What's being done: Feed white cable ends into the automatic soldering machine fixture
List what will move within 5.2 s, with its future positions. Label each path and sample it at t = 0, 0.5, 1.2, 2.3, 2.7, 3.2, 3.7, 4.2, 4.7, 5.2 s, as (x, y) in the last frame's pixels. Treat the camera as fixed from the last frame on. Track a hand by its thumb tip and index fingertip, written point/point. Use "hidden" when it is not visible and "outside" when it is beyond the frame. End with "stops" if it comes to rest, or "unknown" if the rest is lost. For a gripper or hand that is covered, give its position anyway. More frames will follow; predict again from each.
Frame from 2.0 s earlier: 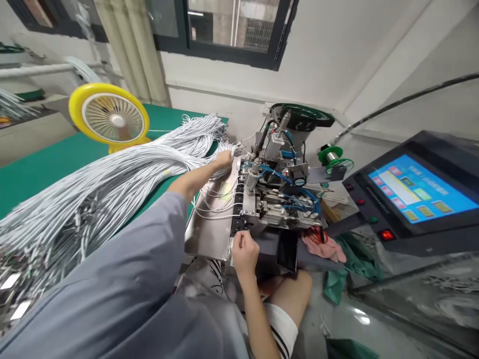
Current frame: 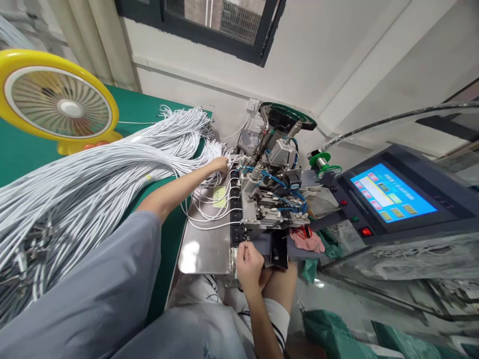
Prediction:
small bunch of white cables: (223, 164) (219, 162) (216, 161) (231, 151) (256, 205) (265, 215) (270, 221) (263, 225) (263, 224) (264, 212)
left hand: (229, 175)/(225, 170) (227, 169)/(224, 166) (227, 158)/(224, 160) (238, 150)/(230, 163) (264, 205)/(247, 209) (261, 214)/(247, 215) (266, 219)/(252, 223) (260, 223)/(243, 218) (262, 221)/(243, 218) (264, 208)/(244, 209)
right hand: (242, 245)/(239, 252) (243, 246)/(240, 253) (243, 247)/(240, 255) (240, 247)/(237, 253) (315, 241)/(300, 239) (339, 243)/(325, 253) (333, 250)/(331, 268) (328, 246)/(334, 268) (325, 247)/(334, 268) (316, 259)/(291, 250)

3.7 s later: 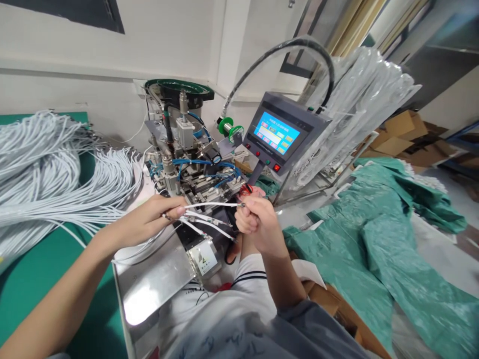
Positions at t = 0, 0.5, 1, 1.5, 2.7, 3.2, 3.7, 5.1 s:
small bunch of white cables: (186, 210) (181, 219) (179, 218) (174, 206) (173, 206) (170, 200) (162, 198) (170, 197)
left hand: (185, 208)/(174, 221) (181, 216)/(160, 224) (180, 214)/(159, 224) (174, 201)/(153, 215) (176, 203)/(158, 215) (174, 193)/(156, 206) (170, 192)/(151, 206) (172, 195)/(166, 206)
right hand: (244, 201)/(248, 216) (242, 199)/(251, 213) (241, 201)/(251, 214) (232, 219)/(219, 221) (228, 203)/(222, 219) (226, 200)/(229, 217) (223, 194)/(227, 212) (207, 198)/(199, 203)

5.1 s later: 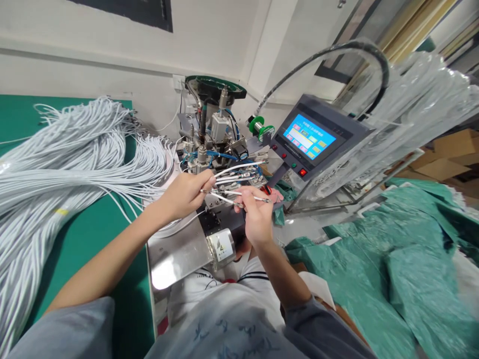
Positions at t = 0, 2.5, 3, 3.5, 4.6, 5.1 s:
thick bundle of white cables with metal plugs: (60, 182) (63, 180) (47, 183) (18, 181) (11, 180) (11, 178)
left hand: (212, 182)/(205, 191) (176, 142)/(167, 143) (161, 124)/(136, 99) (139, 118)/(104, 96) (76, 173)/(84, 157) (156, 164)/(155, 151)
right hand: (244, 190)/(235, 194) (209, 216)/(204, 224) (208, 215)/(202, 219) stops

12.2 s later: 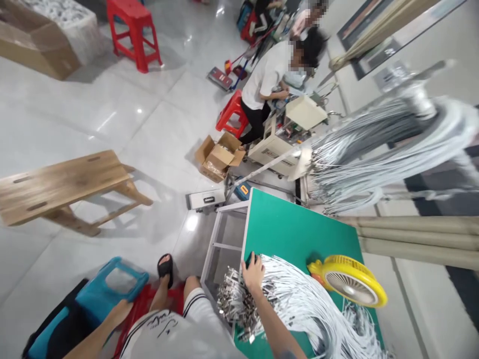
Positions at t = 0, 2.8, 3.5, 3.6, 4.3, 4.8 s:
bundle of white cables with bare ends: hidden outside outside outside (290, 335) (291, 336)
right hand: (245, 262)/(253, 254) outside outside outside (266, 341)/(276, 342) (264, 342)/(274, 342)

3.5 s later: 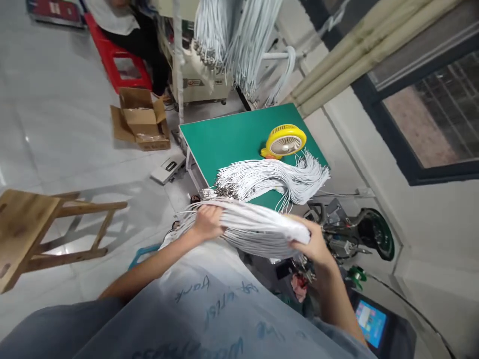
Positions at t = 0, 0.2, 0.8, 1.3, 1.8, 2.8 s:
bundle of white cables with bare ends: (288, 228) (296, 196) (263, 191) stops
left hand: (226, 216)/(224, 205) (247, 203)/(251, 191) unknown
right hand: (285, 234)/(283, 213) (292, 205)/(297, 198) (252, 204)/(259, 201) (251, 206)/(259, 202) stops

